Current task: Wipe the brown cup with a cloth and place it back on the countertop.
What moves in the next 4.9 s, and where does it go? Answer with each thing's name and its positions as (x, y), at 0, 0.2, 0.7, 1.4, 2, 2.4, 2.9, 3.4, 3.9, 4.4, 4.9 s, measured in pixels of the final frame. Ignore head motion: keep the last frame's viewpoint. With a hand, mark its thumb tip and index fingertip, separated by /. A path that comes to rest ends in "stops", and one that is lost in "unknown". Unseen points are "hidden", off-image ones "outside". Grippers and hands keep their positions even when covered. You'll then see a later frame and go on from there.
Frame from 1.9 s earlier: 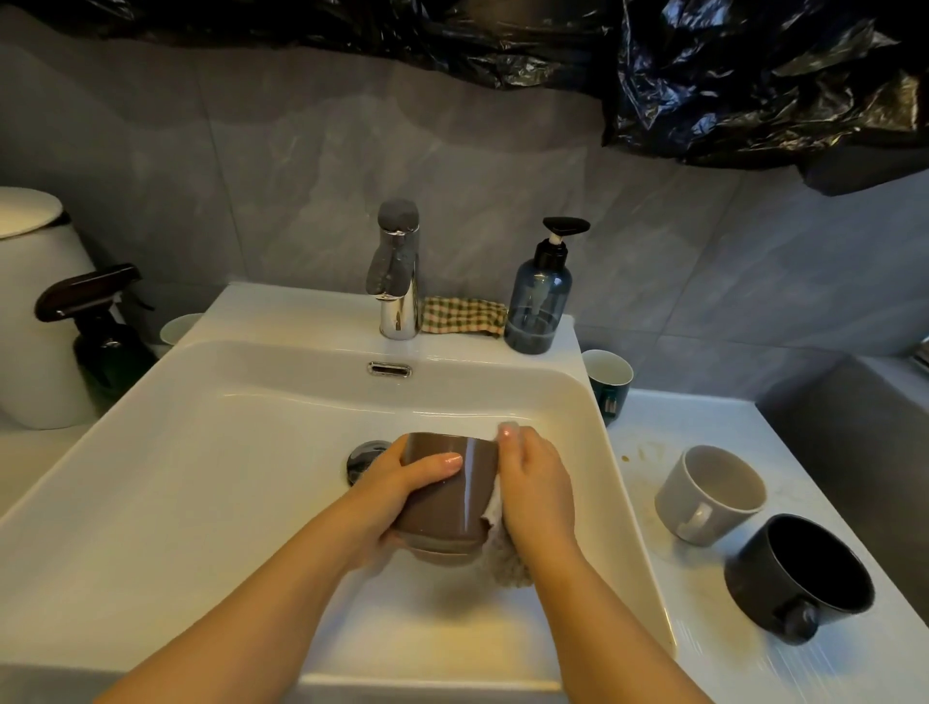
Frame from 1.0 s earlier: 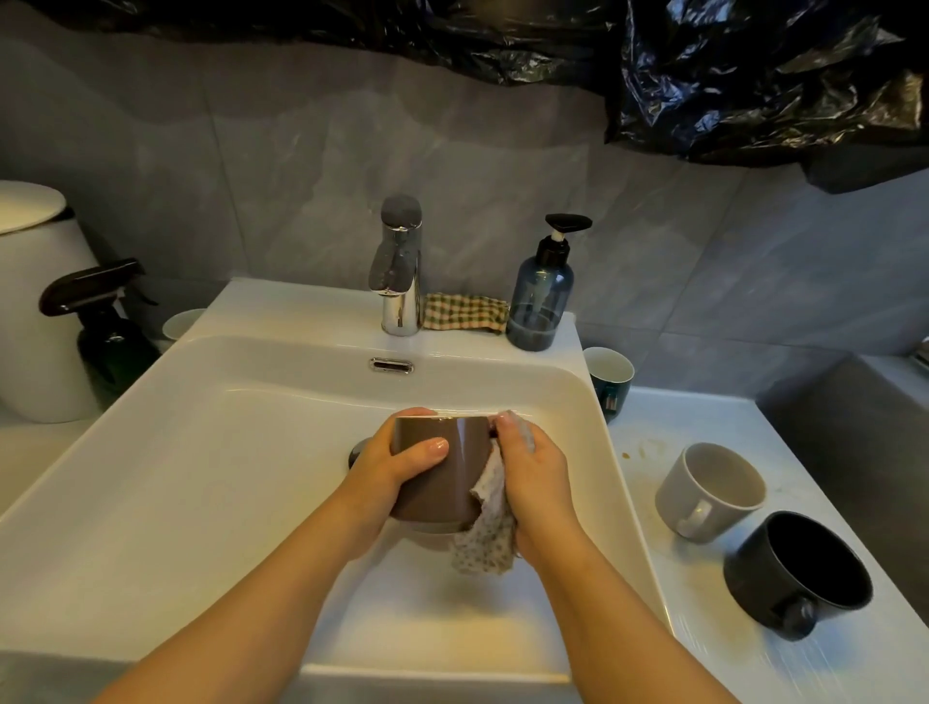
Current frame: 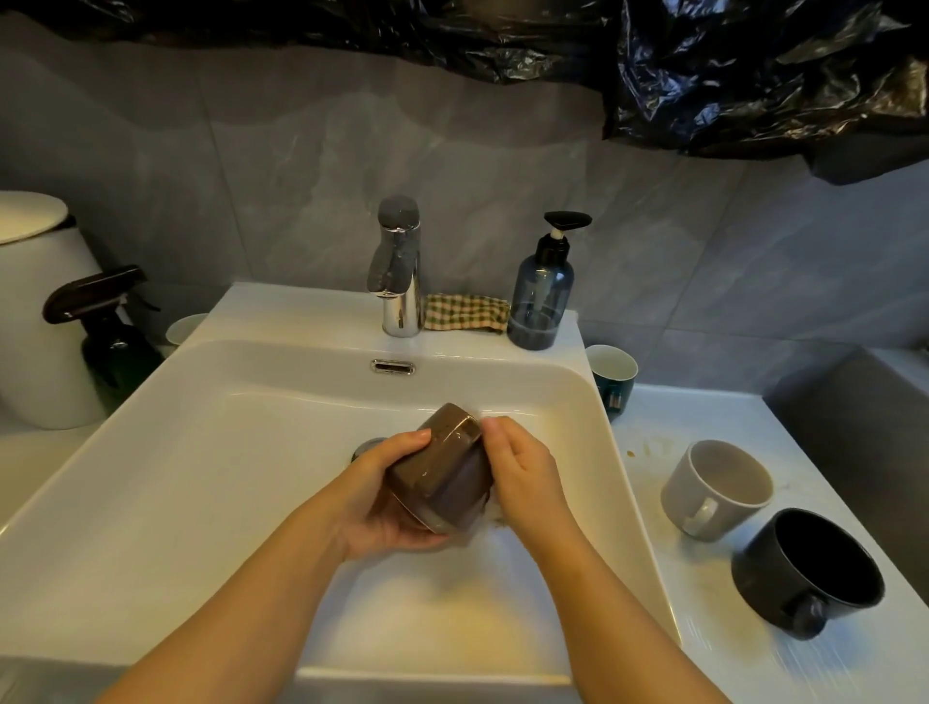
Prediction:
brown mug: (441, 472) (452, 464) (423, 457) (433, 474) (440, 485) (433, 453) (437, 474) (436, 475) (441, 480) (460, 470) (435, 464)
gray dotted cloth: (491, 512) (488, 517) (480, 508) (488, 446) (494, 463) (443, 508) (432, 555) hidden hidden hidden (475, 514)
left hand: (439, 442)/(460, 462) (427, 411)/(459, 431) (418, 424)/(441, 428) (431, 434)/(450, 456) (439, 440)/(461, 465) (432, 430)/(459, 441) (429, 432)/(453, 448) (431, 434)/(455, 442) (432, 430)/(451, 447) (406, 396)/(464, 429) (433, 426)/(450, 450)
right hand: (481, 412)/(457, 434) (501, 397)/(471, 424) (437, 464)/(429, 436) (447, 525)/(425, 462) (507, 591)/(502, 539) (403, 486)/(411, 470) (418, 527)/(405, 492) (425, 516)/(410, 482) (436, 526)/(416, 492) (437, 524)/(443, 536) (437, 484)/(436, 491)

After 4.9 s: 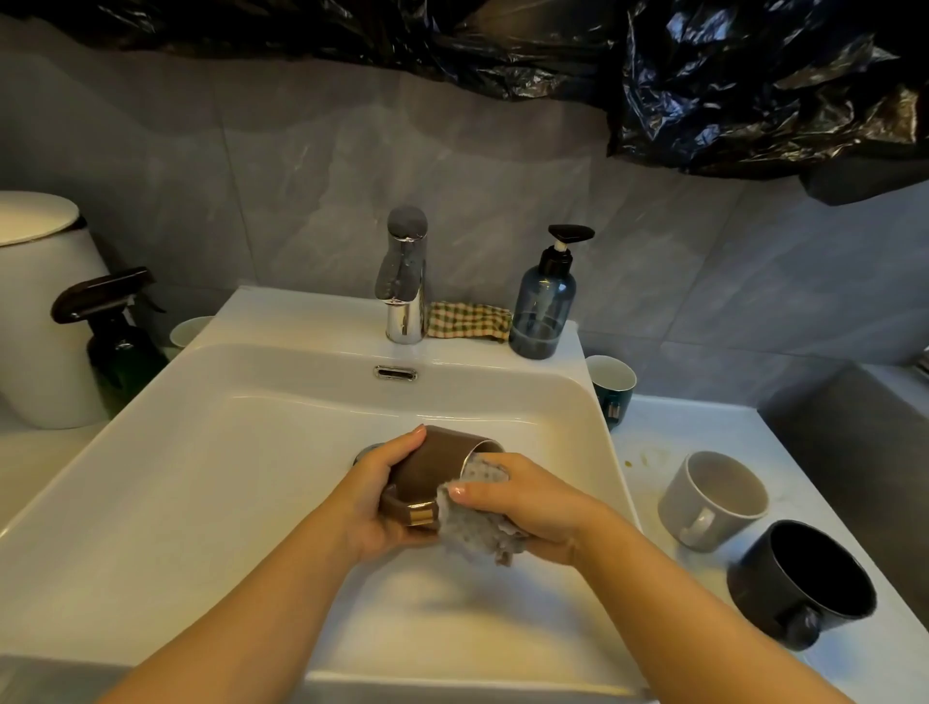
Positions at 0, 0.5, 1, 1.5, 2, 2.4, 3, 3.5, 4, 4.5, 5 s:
brown mug: (437, 470) (457, 478) (443, 475) (443, 471) (457, 468) (443, 464) (453, 467) (449, 483) (449, 494) (443, 492) (444, 485)
gray dotted cloth: (478, 520) (457, 553) (449, 541) (442, 530) (468, 555) (445, 532) (478, 527) (486, 521) (501, 479) (450, 590) (474, 579)
left hand: (436, 432)/(451, 456) (449, 442)/(458, 423) (429, 407)/(439, 439) (422, 418)/(438, 437) (427, 411)/(465, 446) (420, 414)/(443, 425) (430, 417)/(461, 423) (425, 412)/(463, 444) (433, 423)/(462, 463) (420, 415)/(455, 451) (419, 411)/(451, 451)
right hand: (440, 490)/(439, 497) (417, 515)/(422, 532) (426, 530)/(422, 518) (431, 529)/(413, 496) (441, 526)/(437, 514) (406, 492)/(399, 483) (433, 494)/(426, 475) (449, 490)/(411, 454) (431, 559)/(409, 471) (403, 559)/(409, 537) (434, 547)/(434, 521)

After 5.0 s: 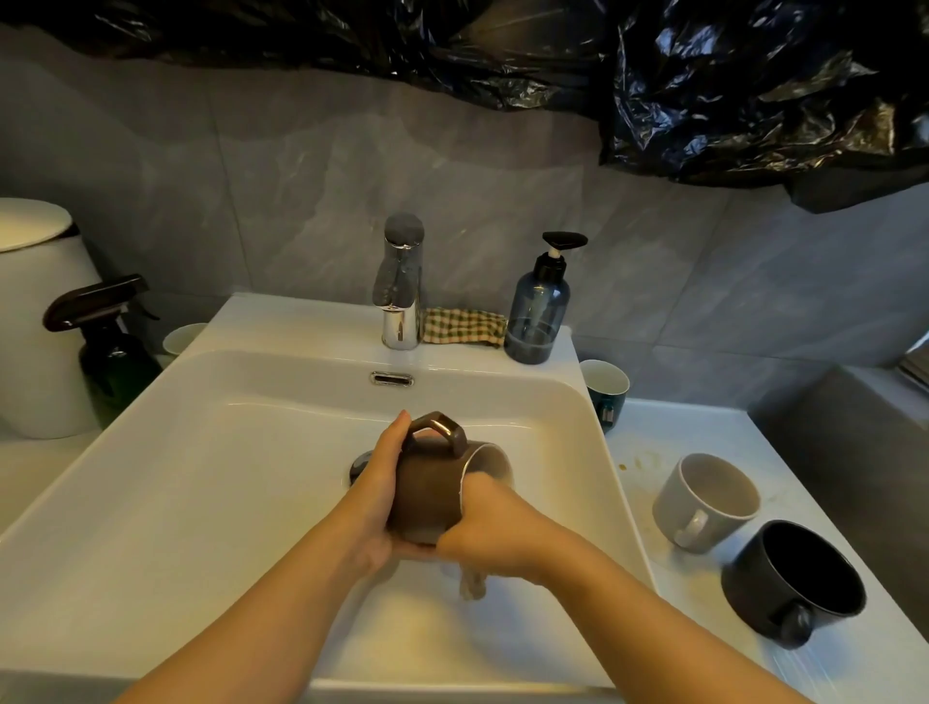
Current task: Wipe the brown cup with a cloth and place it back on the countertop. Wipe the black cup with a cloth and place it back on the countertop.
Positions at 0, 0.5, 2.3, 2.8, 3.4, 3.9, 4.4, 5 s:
brown mug: (443, 491) (452, 505) (503, 411) (462, 444) (471, 425) (699, 399) (734, 375) (663, 399)
gray dotted cloth: (473, 584) (512, 528) (560, 470) (536, 451) (521, 478) (788, 443) (823, 420) (745, 442)
left hand: (416, 417)/(448, 457) (462, 388)/(451, 429) (436, 386)/(448, 426) (422, 406)/(419, 444) (431, 395)/(438, 434) (668, 371)/(684, 398) (714, 357)/(734, 373) (656, 401)/(669, 411)
right hand: (434, 552)/(433, 527) (468, 525)/(457, 492) (507, 431)/(475, 412) (536, 398)/(549, 404) (571, 389)/(541, 395) (831, 368)/(818, 399) (865, 375)/(843, 386) (762, 408)/(756, 421)

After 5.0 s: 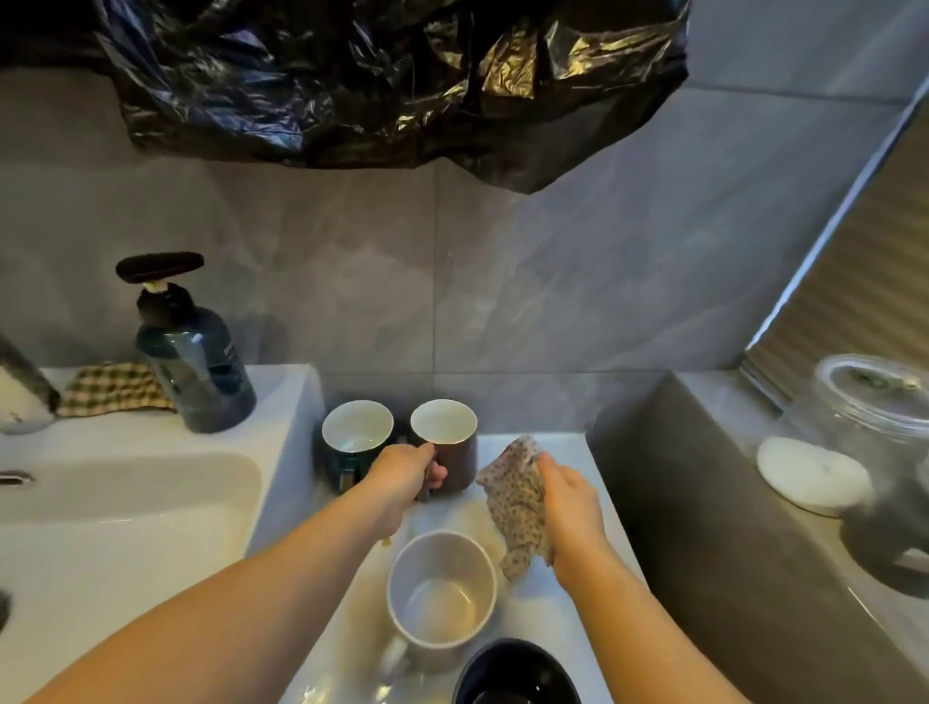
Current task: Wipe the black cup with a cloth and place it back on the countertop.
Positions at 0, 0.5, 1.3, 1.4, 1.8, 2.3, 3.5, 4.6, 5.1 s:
gray dotted cloth: (517, 502) (505, 511) (545, 649) (550, 673) outside outside outside outside outside
black mug: (515, 679) (515, 679) (515, 679) (515, 679) (515, 679) outside outside outside outside
left hand: (431, 448)/(441, 463) (419, 450)/(430, 471) (400, 650)/(392, 656) (405, 649)/(398, 646) (396, 635)/(392, 644) outside outside outside outside
right hand: (544, 451)/(529, 473) (532, 459)/(517, 475) (587, 628)/(567, 660) (594, 658)/(572, 681) (595, 694)/outside outside outside (16, 668)/outside outside

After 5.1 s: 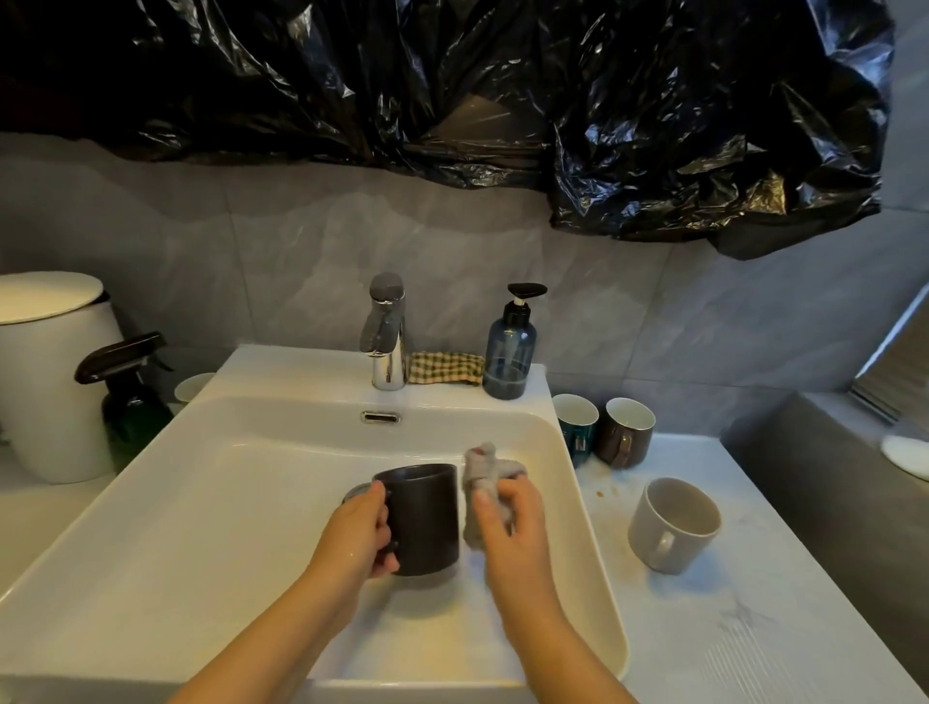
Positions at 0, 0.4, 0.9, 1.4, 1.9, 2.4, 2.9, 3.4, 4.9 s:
gray dotted cloth: (485, 486) (455, 498) (453, 469) (473, 488) (456, 462) (501, 490) (476, 507) (466, 533) (469, 500)
black mug: (418, 518) (435, 504) (432, 448) (454, 462) (431, 445) (470, 479) (455, 480) (447, 485) (441, 462)
left hand: (375, 481)/(381, 515) (431, 468)/(426, 497) (419, 435)/(412, 467) (433, 434)/(428, 475) (424, 432)/(422, 473) (438, 440)/(433, 483) (422, 434)/(413, 479) (410, 435)/(394, 479) (416, 411)/(465, 443)
right hand: (465, 481)/(467, 496) (458, 446)/(472, 403) (442, 497)/(444, 423) (498, 424)/(486, 405) (453, 485)/(451, 416) (528, 422)/(507, 414) (492, 440)/(496, 423) (497, 445)/(491, 437) (504, 413)/(460, 431)

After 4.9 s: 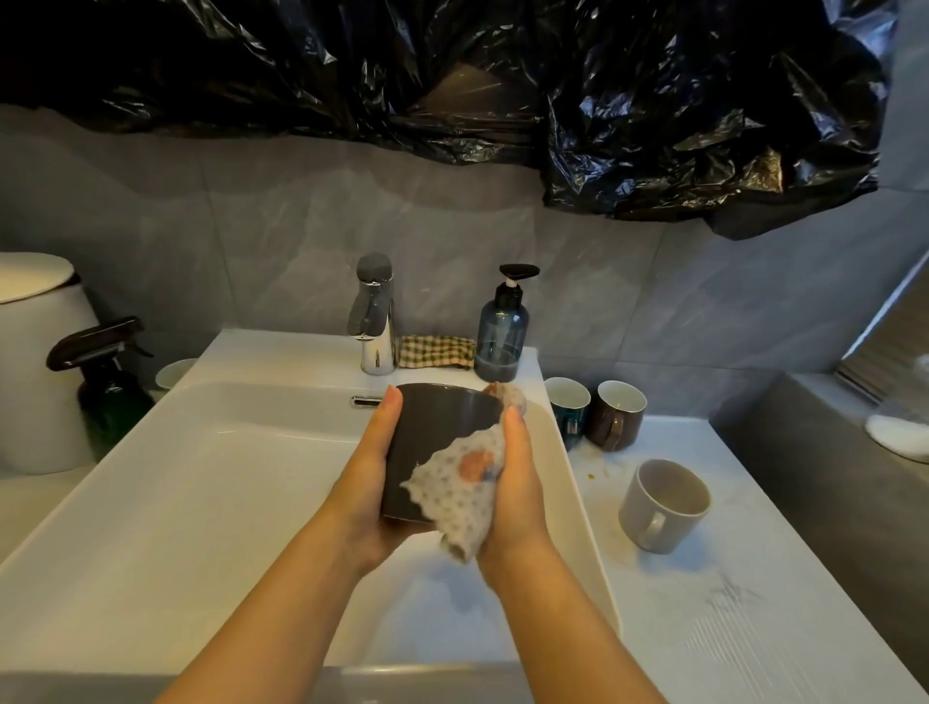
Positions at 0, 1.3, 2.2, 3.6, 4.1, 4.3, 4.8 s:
gray dotted cloth: (462, 485) (507, 482) (454, 472) (491, 474) (518, 447) (486, 476) (463, 493)
black mug: (433, 447) (446, 479) (417, 438) (438, 480) (462, 503) (426, 467) (421, 466)
left hand: (407, 396)/(458, 428) (432, 397)/(438, 383) (430, 395)/(402, 380) (460, 433)/(418, 408) (469, 492)/(467, 428) (455, 449)/(435, 416) (426, 447)/(432, 432)
right hand: (497, 397)/(452, 415) (526, 404)/(498, 417) (487, 391)/(481, 378) (493, 370)/(479, 391) (573, 369)/(546, 384) (518, 398)/(499, 415) (495, 420)/(451, 443)

